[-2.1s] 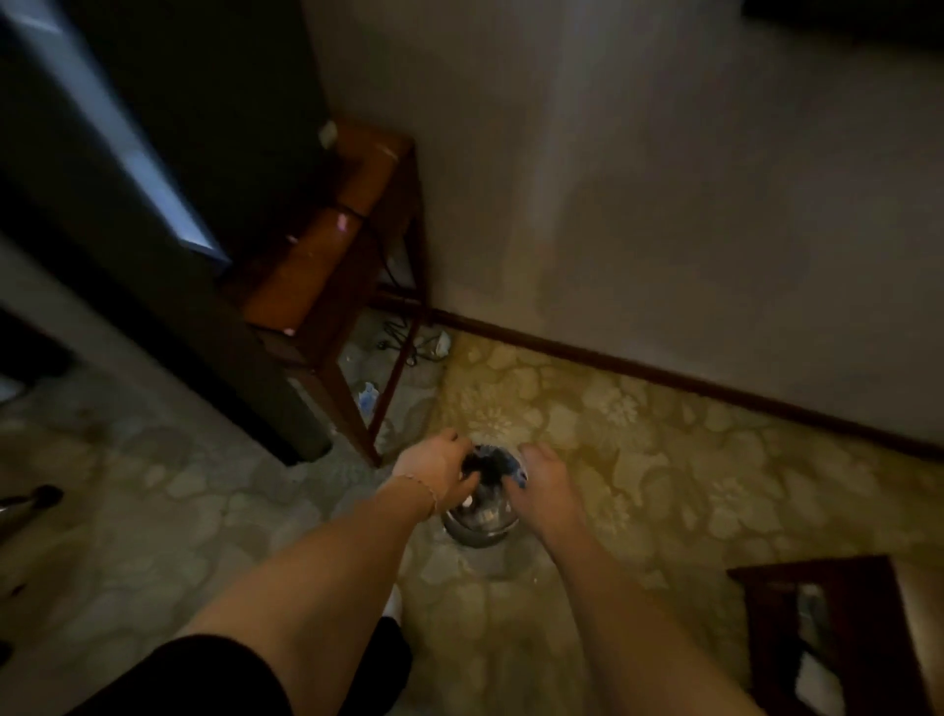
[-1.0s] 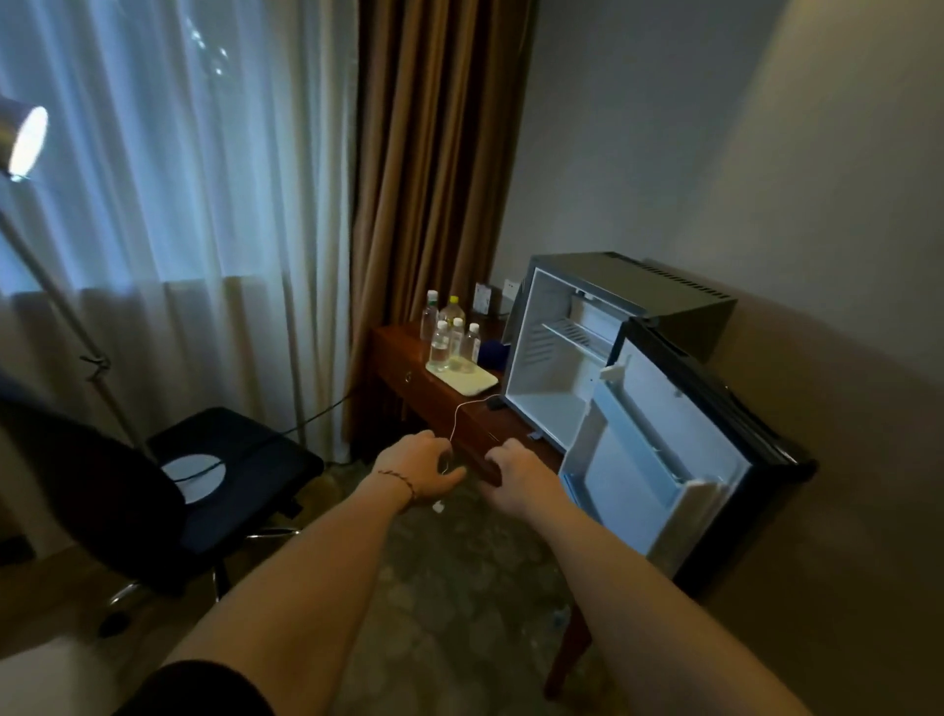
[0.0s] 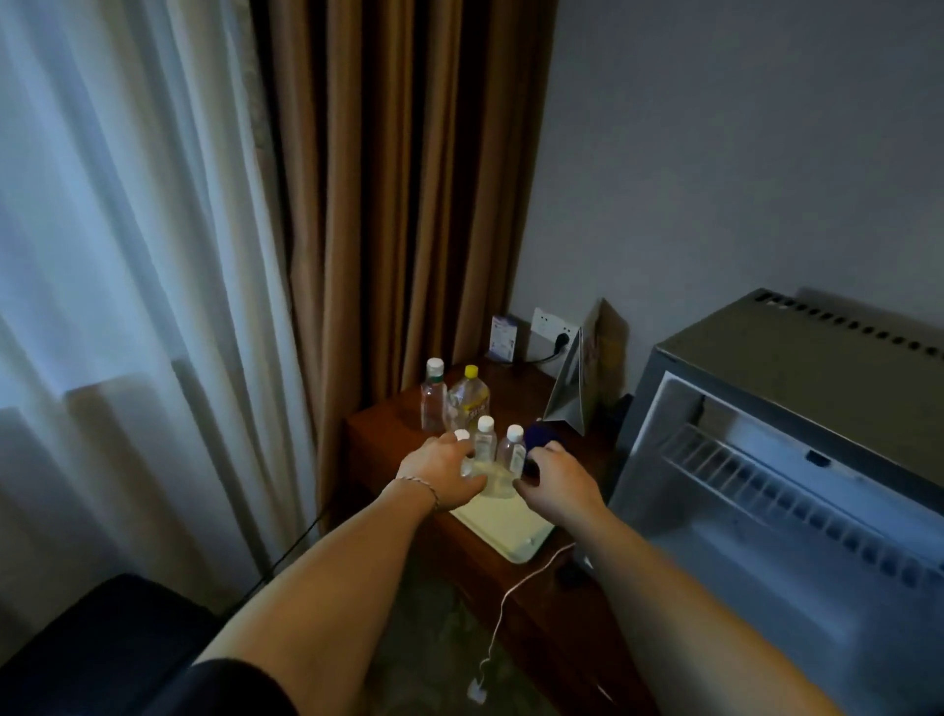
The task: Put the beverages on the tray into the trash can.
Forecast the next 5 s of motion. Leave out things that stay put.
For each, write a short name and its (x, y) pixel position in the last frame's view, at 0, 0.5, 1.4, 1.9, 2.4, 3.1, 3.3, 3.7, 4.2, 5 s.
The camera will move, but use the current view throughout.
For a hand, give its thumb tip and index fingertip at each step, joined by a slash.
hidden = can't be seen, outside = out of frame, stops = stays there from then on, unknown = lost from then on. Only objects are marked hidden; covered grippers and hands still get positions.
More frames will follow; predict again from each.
small clear water bottle with white cap: (484, 444) (484, 444) (502, 445) (521, 548) outside hidden hidden outside outside hidden
small clear water bottle with white cap: (510, 458) (510, 458) (527, 457) (559, 572) outside hidden hidden hidden outside outside
left hand: (487, 475)/(474, 449) (496, 412)/(494, 396) (508, 430)/(509, 425) (547, 522)/(551, 511) outside unknown
right hand: (510, 477)/(524, 470) (498, 419)/(511, 413) (523, 437)/(530, 437) (570, 540)/(583, 536) outside unknown

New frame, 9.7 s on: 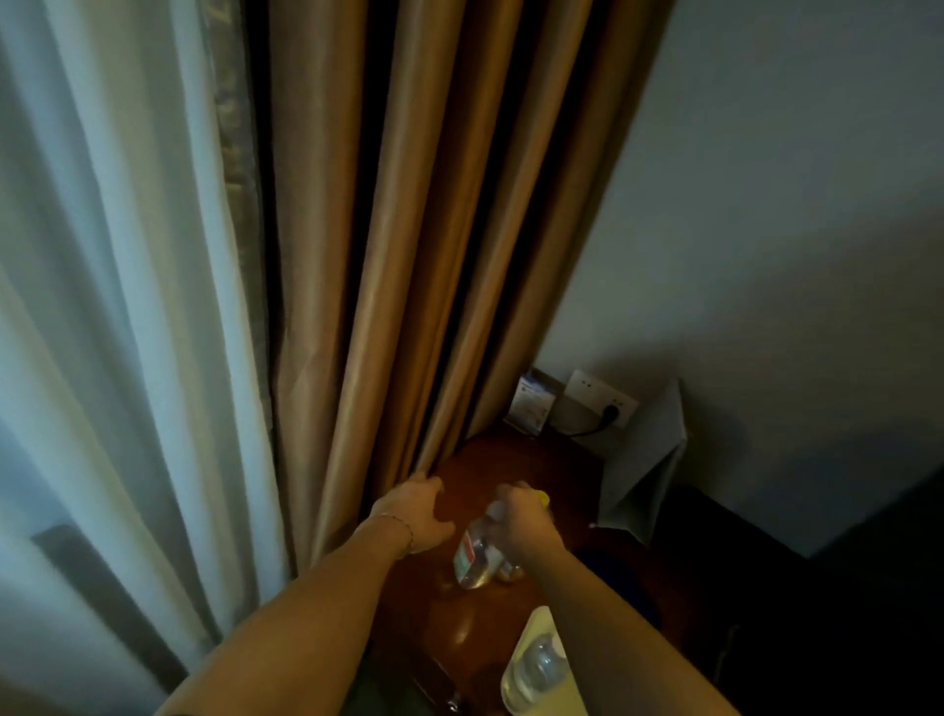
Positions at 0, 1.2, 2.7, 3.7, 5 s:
clear bottle with red and green label: (479, 551) hidden hidden outside hidden

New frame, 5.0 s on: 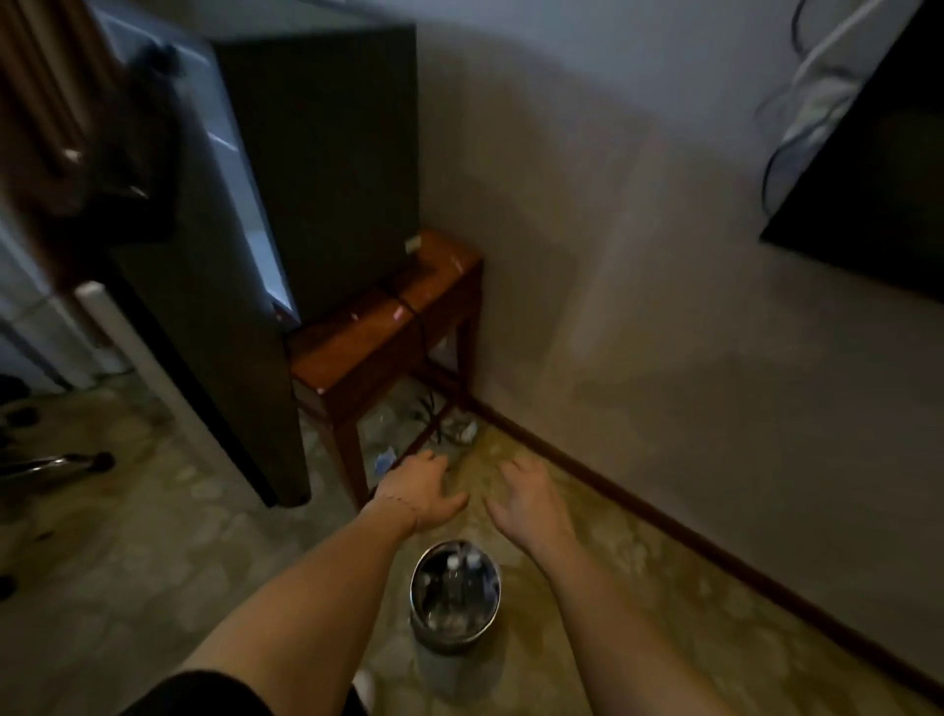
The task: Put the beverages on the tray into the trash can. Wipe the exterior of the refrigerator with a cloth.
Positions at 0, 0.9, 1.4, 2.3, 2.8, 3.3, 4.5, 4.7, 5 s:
blue cloth: hidden (203, 195) (203, 195) (203, 195) (203, 195) (215, 196) (153, 146) (126, 159) (99, 190)
left hand: (469, 491)/(447, 465) outside outside outside (85, 96)/(87, 89) (147, 101)/(152, 94) (116, 77)/(132, 74) (95, 87)/(114, 85) (53, 105)/(79, 101)
right hand: (485, 495)/(498, 463) outside outside (32, 118)/(68, 113) (124, 137)/(151, 130) (166, 174)/(195, 174) (110, 113)/(144, 118) (80, 125)/(114, 129) (41, 156)/(82, 160)

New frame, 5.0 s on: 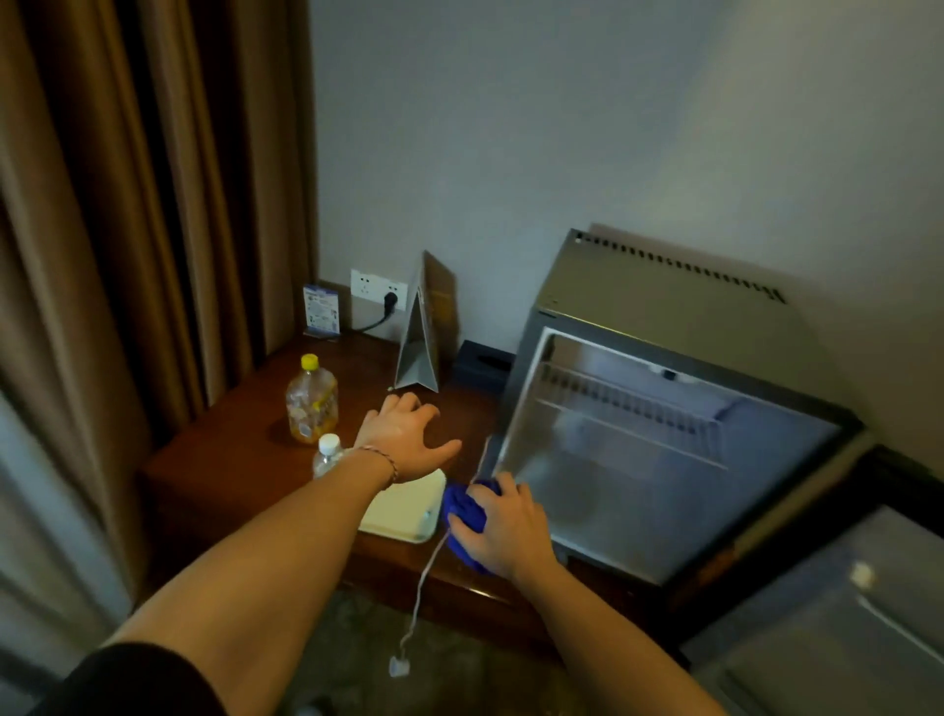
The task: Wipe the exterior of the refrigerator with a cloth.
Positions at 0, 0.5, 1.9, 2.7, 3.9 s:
blue cloth: (470, 520) (711, 705) outside outside (738, 328)
mini fridge door: (826, 598) (826, 598) (918, 711) outside (658, 499)
left hand: (458, 440)/(436, 410) (776, 643)/(717, 560) outside outside (617, 329)/(579, 365)
right hand: (452, 515)/(467, 494) outside/(727, 684) outside outside (748, 333)/(752, 302)

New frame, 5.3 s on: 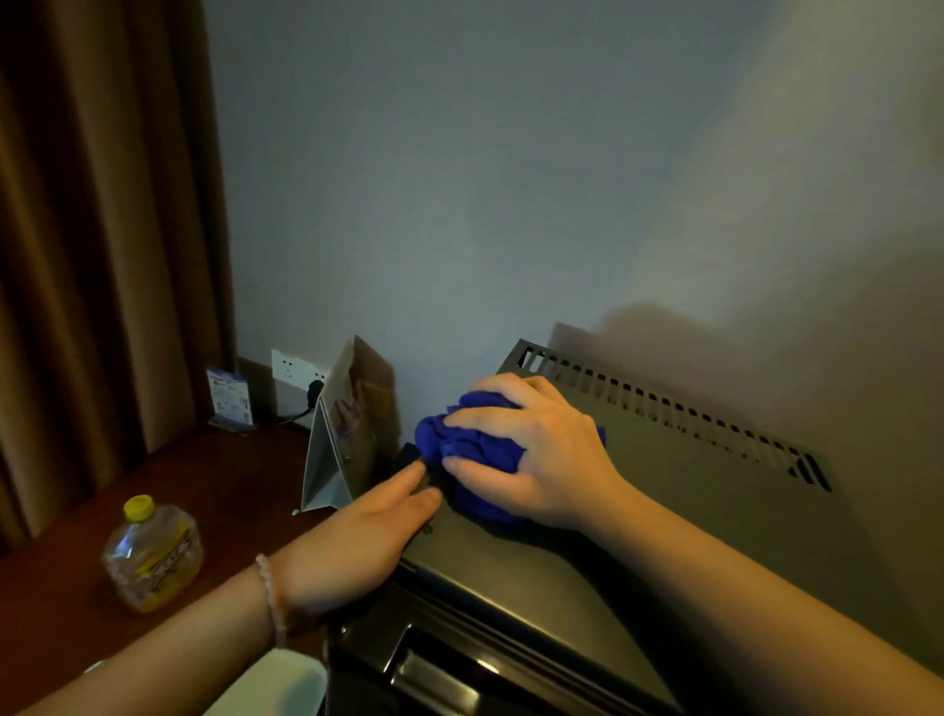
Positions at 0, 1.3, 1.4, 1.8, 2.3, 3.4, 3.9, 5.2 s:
blue cloth: (479, 455) (499, 501) (474, 543) (455, 533) (548, 378) (598, 578) (634, 446) (715, 650)
left hand: (447, 477)/(446, 452) (443, 409)/(473, 434) (470, 410)/(498, 442) (479, 384)/(512, 417) (508, 375)/(511, 394) (555, 399)/(547, 370) (569, 391)/(566, 362) (577, 399)/(566, 364)
right hand: (451, 456)/(444, 419) (458, 492)/(466, 463) (429, 551)/(444, 506) (408, 530)/(427, 490) (520, 356)/(538, 350) (553, 598)/(566, 547) (597, 435)/(608, 416) (666, 647)/(677, 601)

